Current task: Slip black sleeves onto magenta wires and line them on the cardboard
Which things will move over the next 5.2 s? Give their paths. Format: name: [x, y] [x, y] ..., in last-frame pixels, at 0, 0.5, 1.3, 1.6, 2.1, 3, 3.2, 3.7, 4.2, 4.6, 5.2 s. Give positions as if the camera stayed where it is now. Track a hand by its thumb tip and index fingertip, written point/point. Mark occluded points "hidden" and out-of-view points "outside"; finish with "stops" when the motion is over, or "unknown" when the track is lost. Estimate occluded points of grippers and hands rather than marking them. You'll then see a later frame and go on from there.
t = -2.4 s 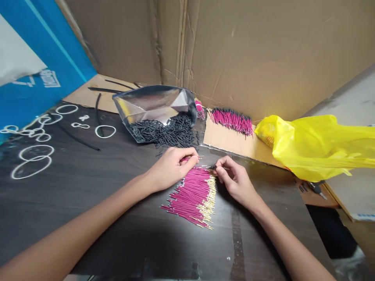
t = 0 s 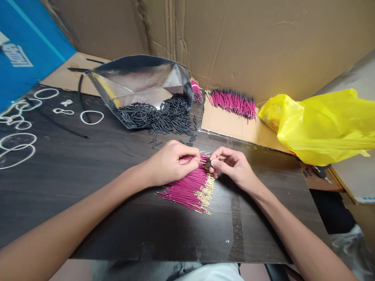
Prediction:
bunch of magenta wires: [192, 158] [192, 157] [194, 160] [196, 160] [200, 160] [196, 155] [196, 153] [206, 156] [206, 149] [212, 141] [242, 99]
small bunch of black sleeves: [209, 163] [209, 159] [210, 162] [210, 162] [213, 162] [207, 155] [206, 153] [211, 151] [208, 144] [213, 131] hidden
left hand: [198, 161]/[192, 171] [200, 160]/[192, 170] [201, 163]/[193, 172] [204, 163]/[197, 174] [207, 162]/[201, 173] [205, 155]/[199, 169] [204, 152]/[197, 167] [215, 154]/[214, 169] [212, 151]/[215, 156] [208, 142]/[216, 140] [188, 138]/[195, 138]
right hand: [211, 163]/[212, 164] [212, 160]/[212, 161] [213, 163]/[212, 164] [214, 162]/[214, 163] [218, 161]/[217, 162] [219, 156]/[221, 161] [218, 161]/[218, 163] [202, 164]/[209, 172] [201, 160]/[200, 162] [212, 150]/[214, 158] [241, 96]/[244, 101]

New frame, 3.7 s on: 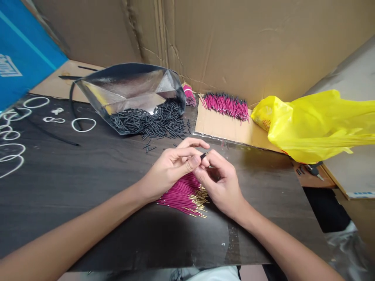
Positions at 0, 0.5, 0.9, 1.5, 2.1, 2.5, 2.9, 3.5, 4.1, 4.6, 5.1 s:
bunch of magenta wires: [199, 160] [198, 153] [204, 145] [235, 102] hidden hidden hidden hidden hidden hidden hidden
bunch of magenta wires: hidden hidden hidden hidden hidden hidden hidden [196, 156] [194, 153] [192, 159] [189, 157]
small bunch of black sleeves: [203, 155] [200, 148] [205, 135] hidden hidden hidden hidden hidden hidden hidden hidden
left hand: [206, 158]/[207, 172] [203, 155]/[207, 160] [199, 147]/[208, 143] [181, 143]/[189, 142] [193, 163]/[194, 160] [192, 157]/[193, 155] [192, 156]/[187, 161] [192, 152]/[191, 157] [194, 149]/[198, 152] [199, 158]/[199, 164] [196, 156]/[189, 167]
right hand: [195, 168]/[202, 176] [194, 164]/[193, 166] [204, 154]/[207, 162] [234, 99]/[236, 104] [214, 158]/[209, 157] [212, 161]/[211, 163] [212, 159]/[212, 161] [210, 159]/[209, 159] [209, 160]/[206, 157] [209, 161]/[207, 161] [210, 161]/[207, 160]

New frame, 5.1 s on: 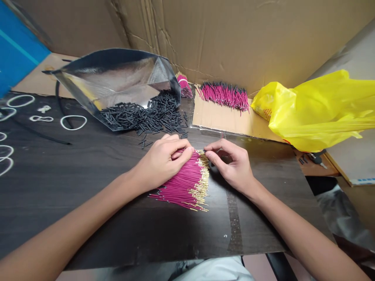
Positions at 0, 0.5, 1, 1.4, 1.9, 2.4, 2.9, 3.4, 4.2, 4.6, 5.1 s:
bunch of magenta wires: [185, 151] [185, 152] [189, 159] [159, 126] [163, 132] [178, 145] [180, 147] [179, 146] [182, 149] [182, 147] [180, 144]
small bunch of black sleeves: hidden hidden hidden hidden [184, 130] [199, 147] [200, 149] [198, 148] [197, 149] [196, 146] [194, 145]
left hand: [192, 149]/[186, 162] [192, 151]/[187, 162] [196, 157]/[191, 167] [167, 122]/[171, 133] [172, 128]/[174, 139] [187, 142]/[184, 152] [188, 145]/[185, 155] [188, 144]/[185, 153] [191, 148]/[188, 158] [191, 146]/[186, 157] [190, 144]/[186, 155]
right hand: [208, 154]/[205, 153] [206, 156]/[203, 156] [199, 171]/[197, 158] [192, 141]/[187, 139] [190, 137]/[186, 136] [204, 148]/[204, 152] [203, 148]/[204, 153] [203, 148]/[202, 152] [199, 153]/[202, 151] [199, 153]/[201, 145] [200, 153]/[200, 150]

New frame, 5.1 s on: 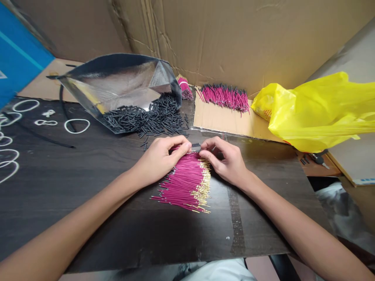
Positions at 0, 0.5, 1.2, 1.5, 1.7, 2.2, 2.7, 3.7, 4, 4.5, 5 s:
bunch of magenta wires: [182, 146] [186, 149] [178, 129] [202, 101] [227, 87] hidden hidden hidden hidden hidden hidden
bunch of magenta wires: hidden hidden hidden hidden hidden hidden hidden [182, 158] [192, 151] [191, 152] [189, 154]
left hand: [191, 146]/[188, 157] [193, 148]/[190, 158] [188, 124]/[187, 131] [209, 95]/[206, 105] [232, 86]/[227, 88] unknown
right hand: [202, 155]/[201, 152] [202, 154]/[201, 148] [207, 144]/[206, 133] [207, 142]/[205, 133] [206, 139]/[204, 133] [207, 138]/[204, 134] [207, 142]/[205, 139] [207, 145]/[204, 143] [205, 145]/[203, 143] [208, 144]/[206, 143] [206, 147]/[202, 147]

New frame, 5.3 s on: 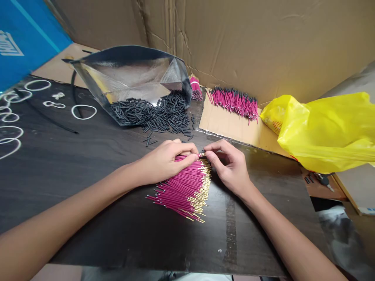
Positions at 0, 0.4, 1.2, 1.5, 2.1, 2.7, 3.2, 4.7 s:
bunch of magenta wires: [190, 157] [190, 155] [189, 156] [188, 157] [187, 161] [168, 133] [178, 148] [181, 153]
small bunch of black sleeves: hidden hidden hidden hidden hidden [191, 136] [203, 150] [200, 154]
left hand: [199, 157]/[197, 161] [197, 155]/[195, 160] [197, 158]/[196, 163] [196, 159]/[196, 163] [195, 163]/[194, 169] [176, 133]/[178, 139] [189, 148]/[188, 155] [193, 155]/[191, 161]
right hand: [208, 154]/[204, 153] [210, 152]/[205, 153] [205, 157]/[201, 156] [204, 159]/[199, 156] [200, 167]/[198, 159] [196, 141]/[192, 144] [205, 152]/[208, 151] [202, 158]/[204, 154]

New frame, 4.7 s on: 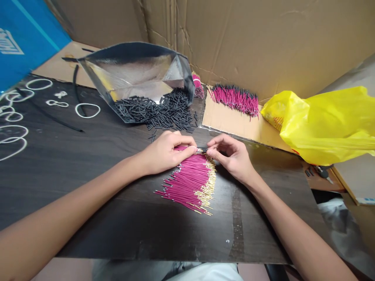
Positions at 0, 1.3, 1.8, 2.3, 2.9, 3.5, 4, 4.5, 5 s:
bunch of magenta wires: [186, 148] [186, 149] [187, 148] [157, 120] [166, 129] [178, 138] [179, 141] [182, 144] [183, 143]
small bunch of black sleeves: [204, 149] [204, 151] [204, 151] [177, 113] [184, 127] [193, 139] [195, 142] [199, 145] [199, 144]
left hand: [198, 150]/[196, 156] [200, 151]/[195, 159] [202, 152]/[195, 160] [175, 114]/[176, 126] [181, 125]/[180, 138] [190, 141]/[187, 149] [191, 143]/[189, 150] [194, 145]/[190, 155] [196, 143]/[193, 154]
right hand: [207, 152]/[208, 149] [207, 150]/[209, 155] [208, 150]/[209, 156] [202, 140]/[199, 140] [193, 141]/[196, 143] [203, 141]/[203, 144] [198, 146]/[201, 147] [203, 143]/[202, 150] [204, 142]/[200, 148]

